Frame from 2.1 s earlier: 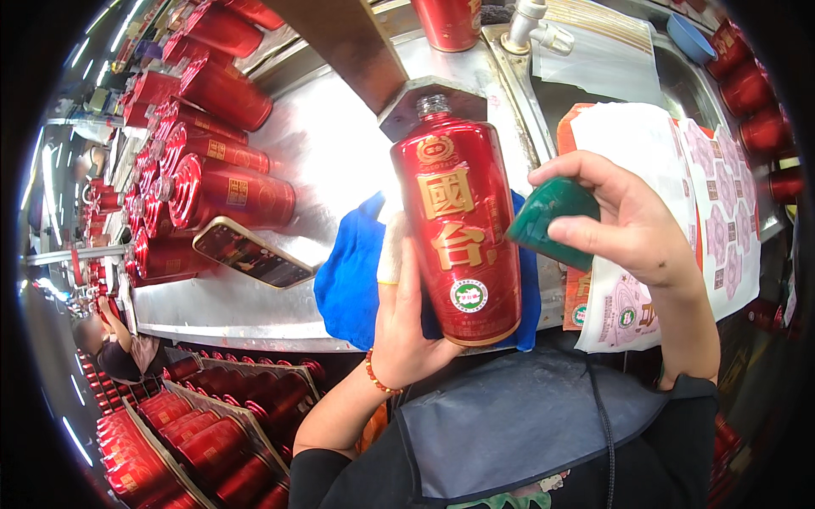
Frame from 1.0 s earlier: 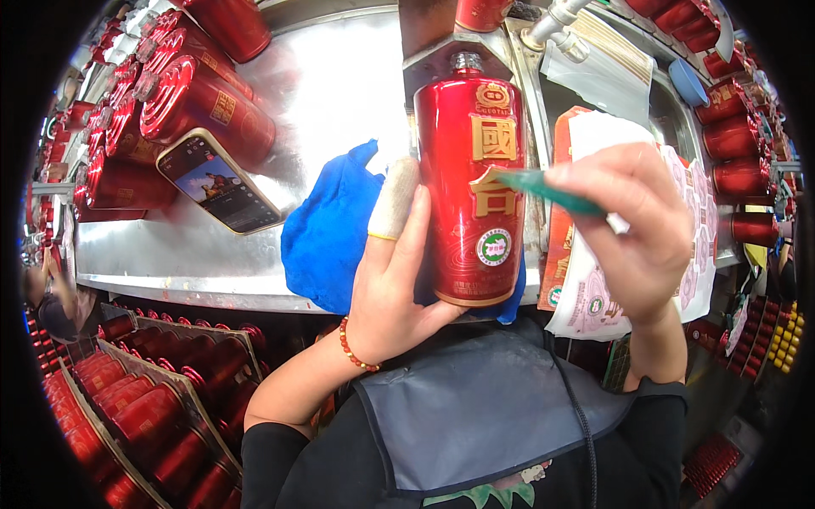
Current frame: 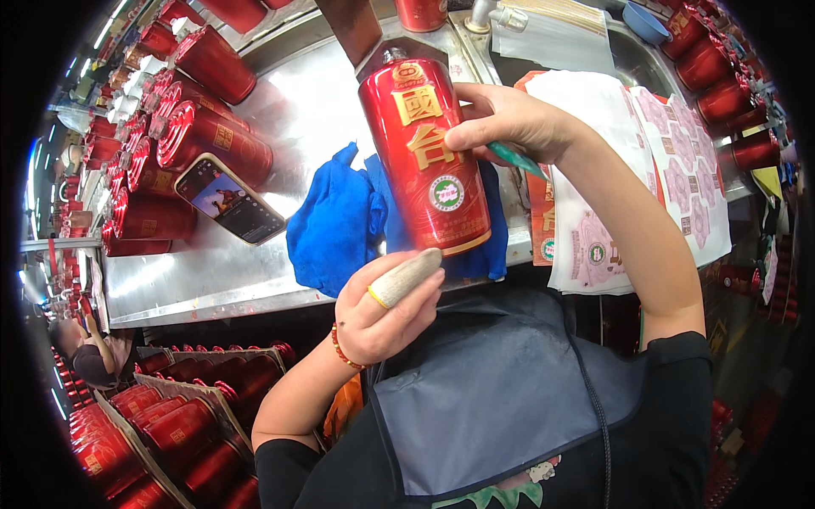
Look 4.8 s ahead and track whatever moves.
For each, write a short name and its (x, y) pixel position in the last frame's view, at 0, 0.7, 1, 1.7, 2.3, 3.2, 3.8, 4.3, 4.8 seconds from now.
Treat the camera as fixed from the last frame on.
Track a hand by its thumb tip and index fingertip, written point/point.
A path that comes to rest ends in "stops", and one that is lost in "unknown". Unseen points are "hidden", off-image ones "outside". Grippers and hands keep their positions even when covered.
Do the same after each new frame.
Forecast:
red bottle with gold characters and gold base rim: (424, 153) (413, 149) (419, 151) (421, 154) (357, 141) (723, 319) (722, 329) stops
green plastic squeegee: (514, 158) (500, 161) (544, 149) (507, 170) (446, 99) (715, 349) (748, 219) (711, 26) outside
left hand: (424, 287)/(437, 271) (477, 263)/(494, 237) (453, 244)/(406, 172) (425, 268)/(446, 262) (354, 227)/(325, 134) (571, 325)/(573, 255) (545, 308)/(560, 268) (392, 240)/(407, 224) (403, 227)/(397, 193)
right hand: (438, 145)/(426, 106) (418, 136)/(426, 94) (479, 96)/(471, 83) (429, 146)/(424, 104) (422, 51)/(412, 85) (741, 323)/(740, 329) (779, 270)/(781, 271) unknown

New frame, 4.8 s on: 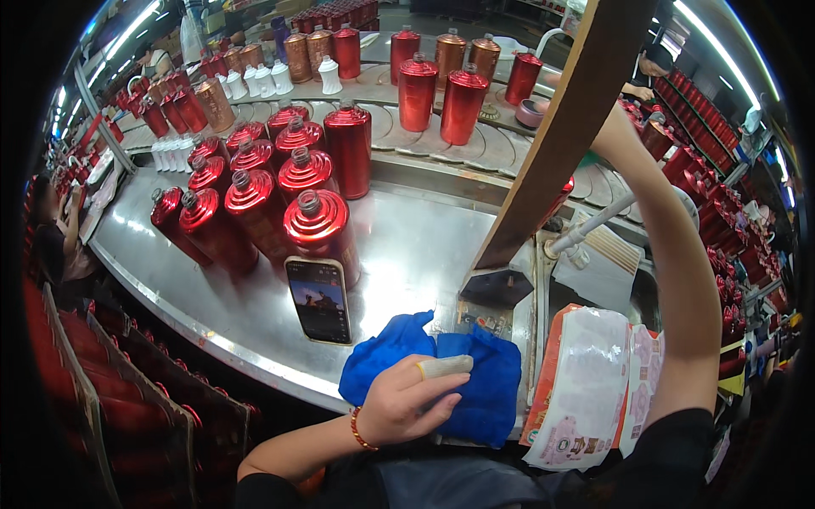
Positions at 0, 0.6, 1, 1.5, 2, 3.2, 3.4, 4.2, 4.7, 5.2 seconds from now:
green plastic squeegee: (636, 188) (532, 111) (757, 231) (605, 361) (544, 401) (579, 479) (580, 473) (580, 481) (588, 484) (590, 490)
glossy red bottle: (462, 107) (494, 110) (718, 236) (534, 403) (483, 375) (491, 352) (491, 352) (489, 351) (495, 359) (495, 359)
left hand: (455, 397)/(466, 376) (458, 385)/(464, 355) (515, 366)/(525, 297) (519, 347)/(531, 328) (491, 342)/(486, 320) (474, 314)/(486, 300) (471, 312)/(483, 300) (471, 313)/(481, 299) (477, 315)/(488, 301) (479, 320)/(486, 300)
right hand: (544, 113)/(551, 89) (516, 75)/(529, 76) (745, 137)/(742, 132) (572, 303)/(555, 278) (506, 354)/(503, 315) (594, 443)/(594, 450) (594, 438)/(592, 437) (609, 455)/(617, 448) (601, 452)/(602, 452) (614, 451)/(617, 444)

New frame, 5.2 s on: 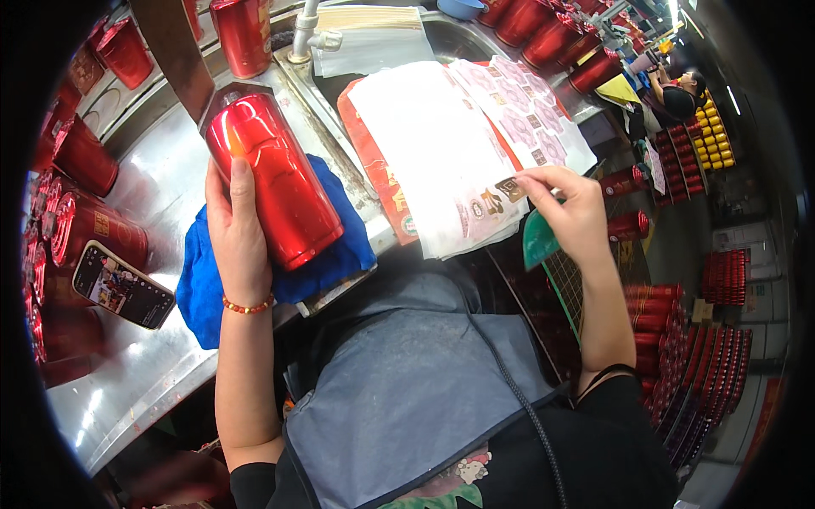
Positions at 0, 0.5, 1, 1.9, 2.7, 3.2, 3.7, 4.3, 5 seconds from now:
green plastic squeegee: (539, 239) (470, 56) (440, 51) (363, 128) (331, 145) (329, 145) (404, 241) (366, 187) (397, 241)
decal with gold characters and green seal: (493, 201) (427, 50) (402, 56) (277, 168) (278, 175) (272, 173) (281, 175) (268, 181) (271, 172)
left hand: (232, 161)/(241, 142) (245, 173)/(230, 151) (249, 184)/(225, 158) (231, 151)/(233, 129) (294, 207)/(232, 167) (282, 201)/(235, 161) (260, 222)/(246, 192) (246, 220)/(247, 190) (258, 220)/(250, 185)
right hand: (525, 182)/(522, 173) (440, 32)/(437, 36) (416, 35)/(419, 35) (272, 118)/(265, 122) (260, 125)/(257, 117) (259, 110)/(256, 99) (327, 225)/(313, 162) (288, 144)/(287, 135) (323, 213)/(308, 171)

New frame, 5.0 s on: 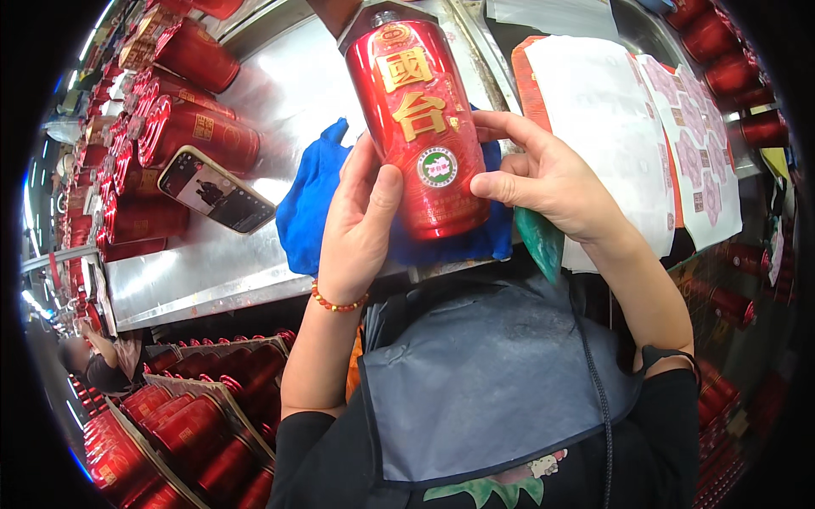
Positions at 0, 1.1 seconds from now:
green plastic squeegee: (540, 241) (545, 225)
left hand: (393, 167)/(392, 120) (396, 147)/(404, 112)

